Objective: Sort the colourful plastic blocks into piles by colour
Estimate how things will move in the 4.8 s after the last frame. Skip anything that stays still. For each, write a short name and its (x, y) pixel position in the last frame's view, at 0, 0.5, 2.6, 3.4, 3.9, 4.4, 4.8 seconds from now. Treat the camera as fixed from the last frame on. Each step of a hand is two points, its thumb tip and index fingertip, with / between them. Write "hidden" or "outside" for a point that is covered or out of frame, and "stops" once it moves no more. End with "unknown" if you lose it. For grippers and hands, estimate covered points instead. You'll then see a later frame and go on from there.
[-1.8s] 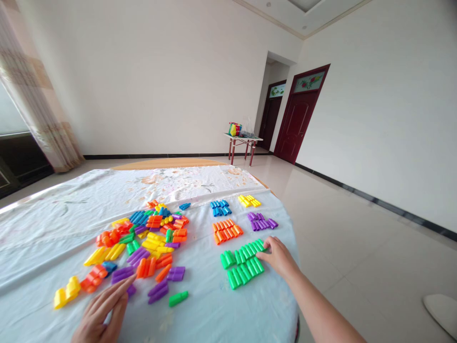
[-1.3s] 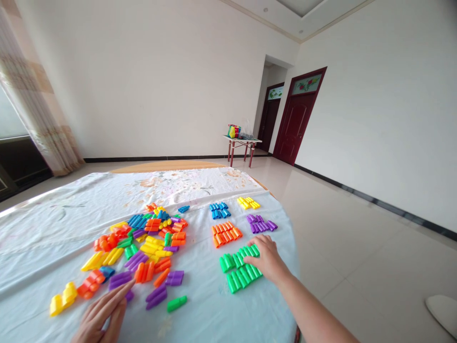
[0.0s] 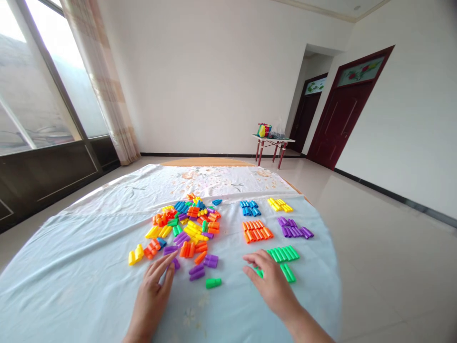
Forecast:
short purple plastic block: (211, 261) (211, 260) (303, 218) (299, 222) stops
left hand: (174, 267)/(177, 253) (171, 264)/(161, 280) unknown
right hand: (248, 266)/(244, 260) (217, 269)/(215, 250) (301, 221)/(303, 218) (296, 212)/(293, 209) (223, 273)/(214, 265) (223, 278)/(212, 271) (223, 276)/(212, 269)

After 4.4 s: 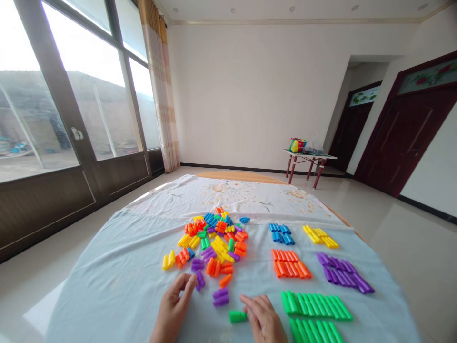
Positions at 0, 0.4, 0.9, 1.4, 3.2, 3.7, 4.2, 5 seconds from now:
blue plastic block: (190, 252) (190, 253) (191, 253) (223, 282) (290, 228) stops
left hand: (196, 280)/(197, 290) (194, 256)/(196, 249) (192, 257)/(193, 247) (223, 292)/(226, 269) unknown
right hand: (248, 310)/(237, 297) (249, 308)/(237, 296) (250, 307)/(238, 295) (251, 306)/(238, 292) (290, 227)/(291, 225) (287, 227)/(289, 224) (247, 231)/(241, 225) (242, 292)/(231, 286)

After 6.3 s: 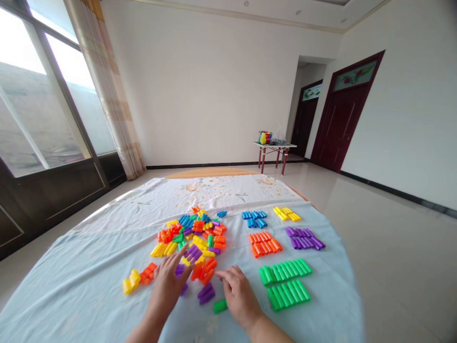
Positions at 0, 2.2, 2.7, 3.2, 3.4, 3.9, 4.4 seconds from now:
long purple plastic block: (193, 253) (325, 229) (314, 231) (318, 233) stops
right hand: (228, 281)/(214, 274) (321, 227)/(321, 224) (316, 227)/(317, 224) (285, 232)/(278, 226) (242, 270)/(233, 261) (232, 291)/(217, 283) (232, 291)/(217, 282)

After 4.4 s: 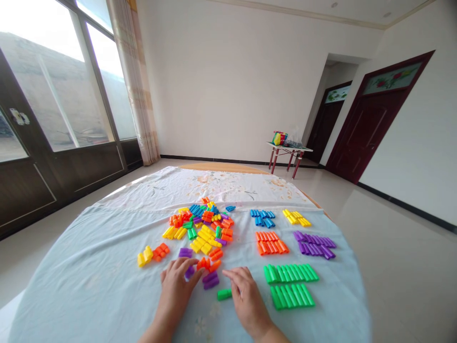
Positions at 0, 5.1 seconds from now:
orange triple plastic block: (204, 264) (253, 234)
right hand: (235, 282)/(221, 270) (253, 238)/(246, 226)

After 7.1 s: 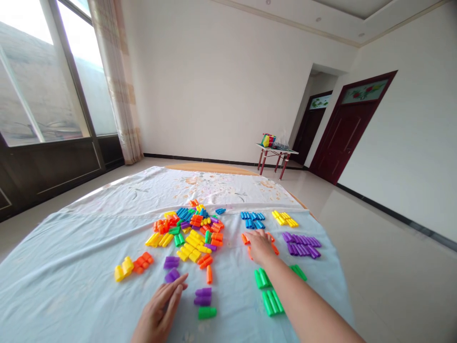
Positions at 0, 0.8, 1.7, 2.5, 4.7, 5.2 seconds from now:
yellow plastic block: (124, 269) (124, 269) (135, 271) (199, 281) (295, 217) (290, 216)
left hand: (181, 293)/(187, 276) (181, 293)/(188, 276) (145, 268)/(144, 254) (201, 294)/(201, 267) unknown
right hand: (253, 245)/(243, 237) (233, 292)/(216, 275) (233, 292)/(216, 280) (199, 288)/(203, 276) (295, 215)/(296, 214) (294, 212)/(295, 210)

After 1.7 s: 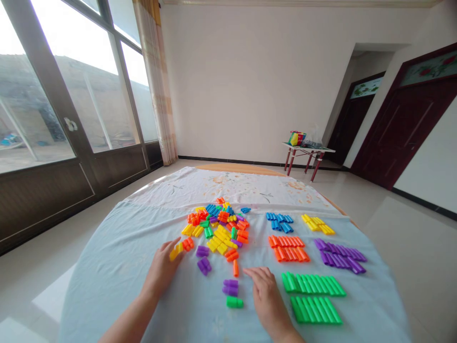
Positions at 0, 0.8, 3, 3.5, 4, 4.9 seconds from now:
yellow plastic block: (176, 252) (227, 269) (331, 221) (324, 220) stops
left hand: (183, 250)/(182, 239) (229, 281)/(229, 257) unknown
right hand: (260, 287)/(242, 272) (228, 275)/(230, 266) (331, 220)/(332, 218) (329, 216)/(330, 214) (276, 245)/(266, 238) (251, 288)/(234, 272)

